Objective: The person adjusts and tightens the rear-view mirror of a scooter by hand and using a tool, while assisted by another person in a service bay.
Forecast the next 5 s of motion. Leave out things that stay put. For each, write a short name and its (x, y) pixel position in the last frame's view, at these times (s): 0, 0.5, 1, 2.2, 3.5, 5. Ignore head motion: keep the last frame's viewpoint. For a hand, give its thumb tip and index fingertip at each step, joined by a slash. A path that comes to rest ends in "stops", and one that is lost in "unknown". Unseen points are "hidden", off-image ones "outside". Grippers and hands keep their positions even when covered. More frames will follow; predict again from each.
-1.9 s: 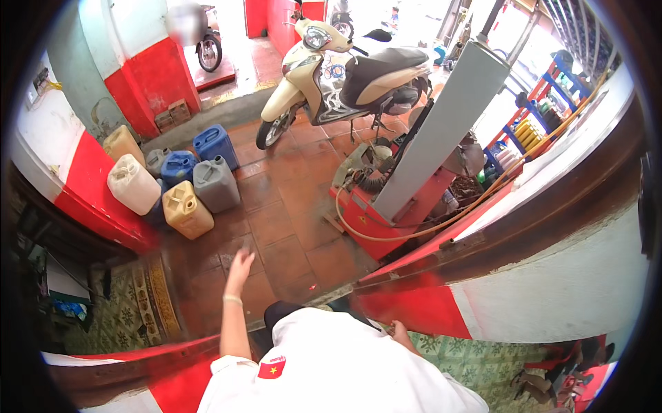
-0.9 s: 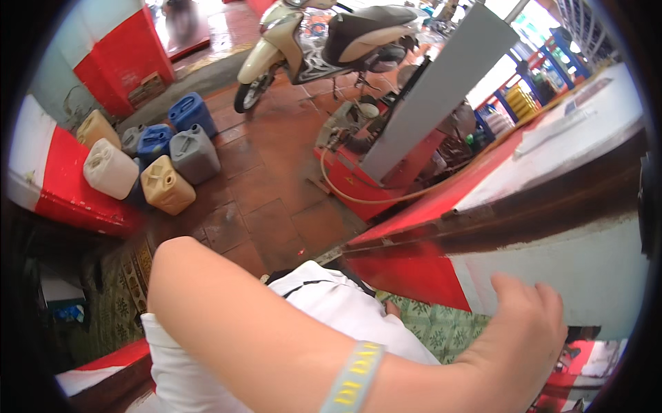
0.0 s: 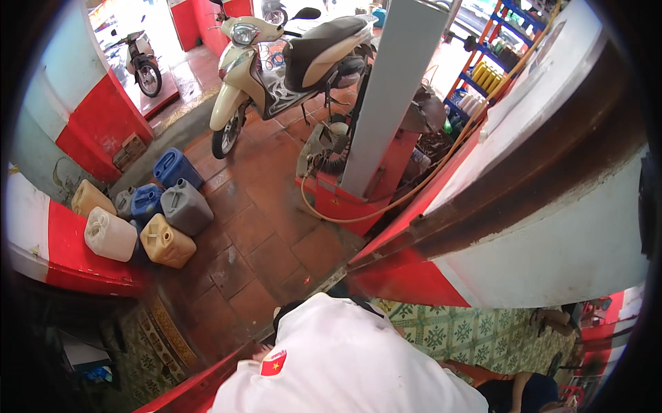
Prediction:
left hand: (243, 349)/(251, 345) (203, 301)/(211, 296) (181, 265)/(190, 261) (188, 106)/(191, 108) (246, 30)/(228, 31) (244, 33)/(226, 32)
right hand: (397, 330)/(400, 331) (346, 279)/(352, 280) (346, 286)/(350, 290) (277, 117)/(277, 119) (219, 3)/(226, 7) outside/(221, 7)

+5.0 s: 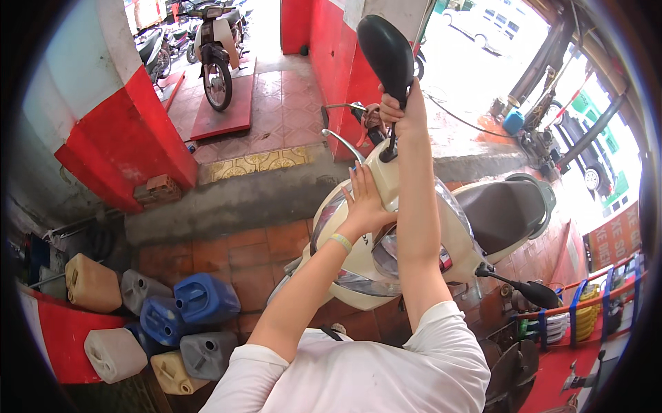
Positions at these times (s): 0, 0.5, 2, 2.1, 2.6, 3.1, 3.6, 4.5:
left hand: (405, 213)/(360, 166) (404, 141)/(391, 127) (393, 164)/(385, 147) (393, 162)/(386, 145) (391, 167)/(382, 147) (385, 170)/(382, 155) (394, 165)/(392, 153) (383, 146)/(387, 152)
right hand: (408, 73)/(382, 88) (405, 66)/(368, 72) (407, 68)/(368, 70) (408, 68)/(371, 70) (406, 67)/(369, 70) (406, 67)/(368, 72) (406, 64)/(364, 70) (391, 72)/(368, 74)

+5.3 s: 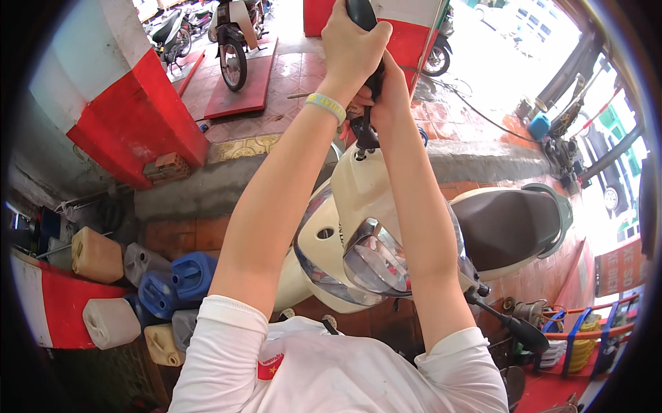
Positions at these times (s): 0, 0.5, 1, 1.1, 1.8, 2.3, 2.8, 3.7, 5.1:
black scooter rear-view mirror: (363, 26) (430, 53) (481, 117) (486, 197) (311, 62) (480, 98) (465, 214) (413, 46) (383, 44)
left hand: (383, 19)/outside (438, 47)/(434, 26) (505, 92)/(482, 86) (502, 156)/(480, 153) (279, 45)/(292, 21) (506, 118)/(497, 76) (487, 236)/(486, 182) (365, 183)/(370, 158) (374, 205)/(379, 196)
right hand: (380, 45)/(364, 59) (445, 61)/(406, 55) (496, 91)/(478, 60) (512, 97)/(500, 71) (330, 106)/(337, 112) (416, 126)/(410, 102) (391, 166)/(384, 140) (366, 88)/(362, 100) (368, 109)/(374, 121)

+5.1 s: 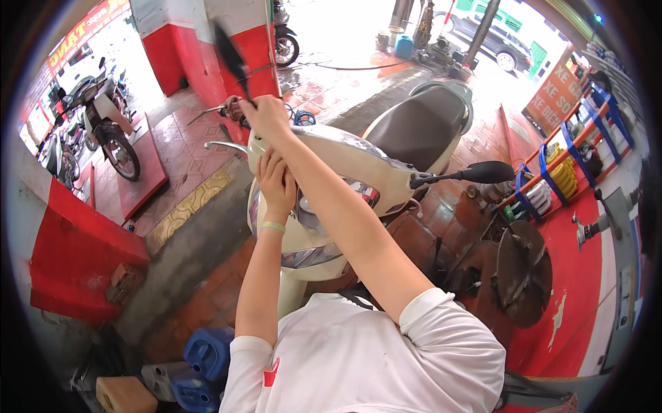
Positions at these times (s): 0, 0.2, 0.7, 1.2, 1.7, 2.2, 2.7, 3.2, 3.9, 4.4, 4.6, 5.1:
black scooter rear-view mirror: (231, 54) (333, 68) (191, 72) (272, 156) (262, 43) (343, 80) (347, 88) (191, 125) (283, 42) (340, 118) (317, 151) (198, 165)
right hand: (244, 104)/(253, 112) (262, 106)/(267, 117) (236, 108)/(247, 112) (252, 123)/(254, 113) (251, 93)/(264, 106) (262, 103)/(261, 100) (291, 97)/(286, 87) (220, 125)/(229, 107) (257, 59)/(264, 79) (302, 117)/(279, 109) (264, 141)/(262, 131) (220, 135)/(229, 127)

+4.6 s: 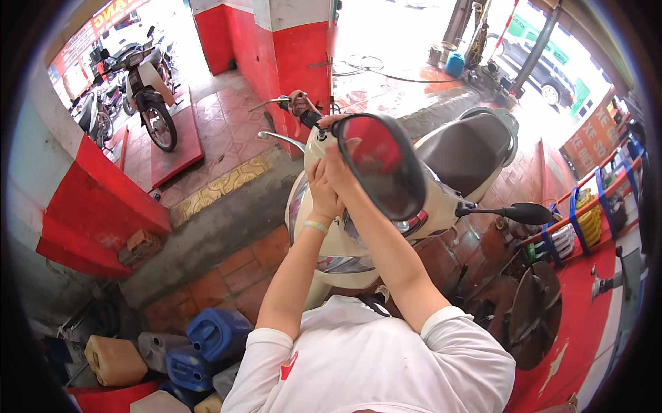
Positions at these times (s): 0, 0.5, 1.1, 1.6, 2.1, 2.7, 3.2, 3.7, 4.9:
black scooter rear-view mirror: (379, 165) (251, 156) (221, 105) (217, 116) (216, 117) (216, 116) (218, 122) (221, 127) (225, 86)
right hand: (327, 144)/(324, 133) (279, 128)/(291, 122) (266, 112)/(274, 112) (263, 119)/(271, 116) (263, 118)/(271, 113) (262, 117)/(270, 113) (253, 131)/(273, 120) (253, 142)/(272, 113) (243, 111)/(276, 107)

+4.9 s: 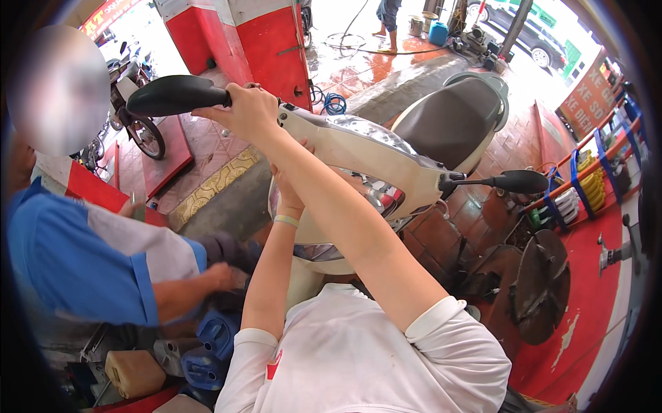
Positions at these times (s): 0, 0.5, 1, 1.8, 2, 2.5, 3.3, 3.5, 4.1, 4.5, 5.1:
black scooter rear-view mirror: (176, 96) (192, 66) (194, 61) (207, 48) (223, 40) (365, 1) (360, 56) (362, 58) (366, 58) (355, 54) (357, 56)
left hand: (316, 164)/(313, 148) (315, 164)/(309, 144) (317, 166)/(312, 151) (313, 167)/(319, 148) (313, 167)/(319, 148) (312, 167)/(319, 149) (314, 171)/(319, 149) (312, 167)/(318, 150) (319, 162)/(321, 155) stops
right hand: (196, 117)/(231, 104) (204, 94)/(239, 94) (213, 88)/(242, 88) (222, 70)/(240, 79) (228, 61)/(247, 70) (350, 17)/(348, 31) (369, 67)/(354, 84) stops

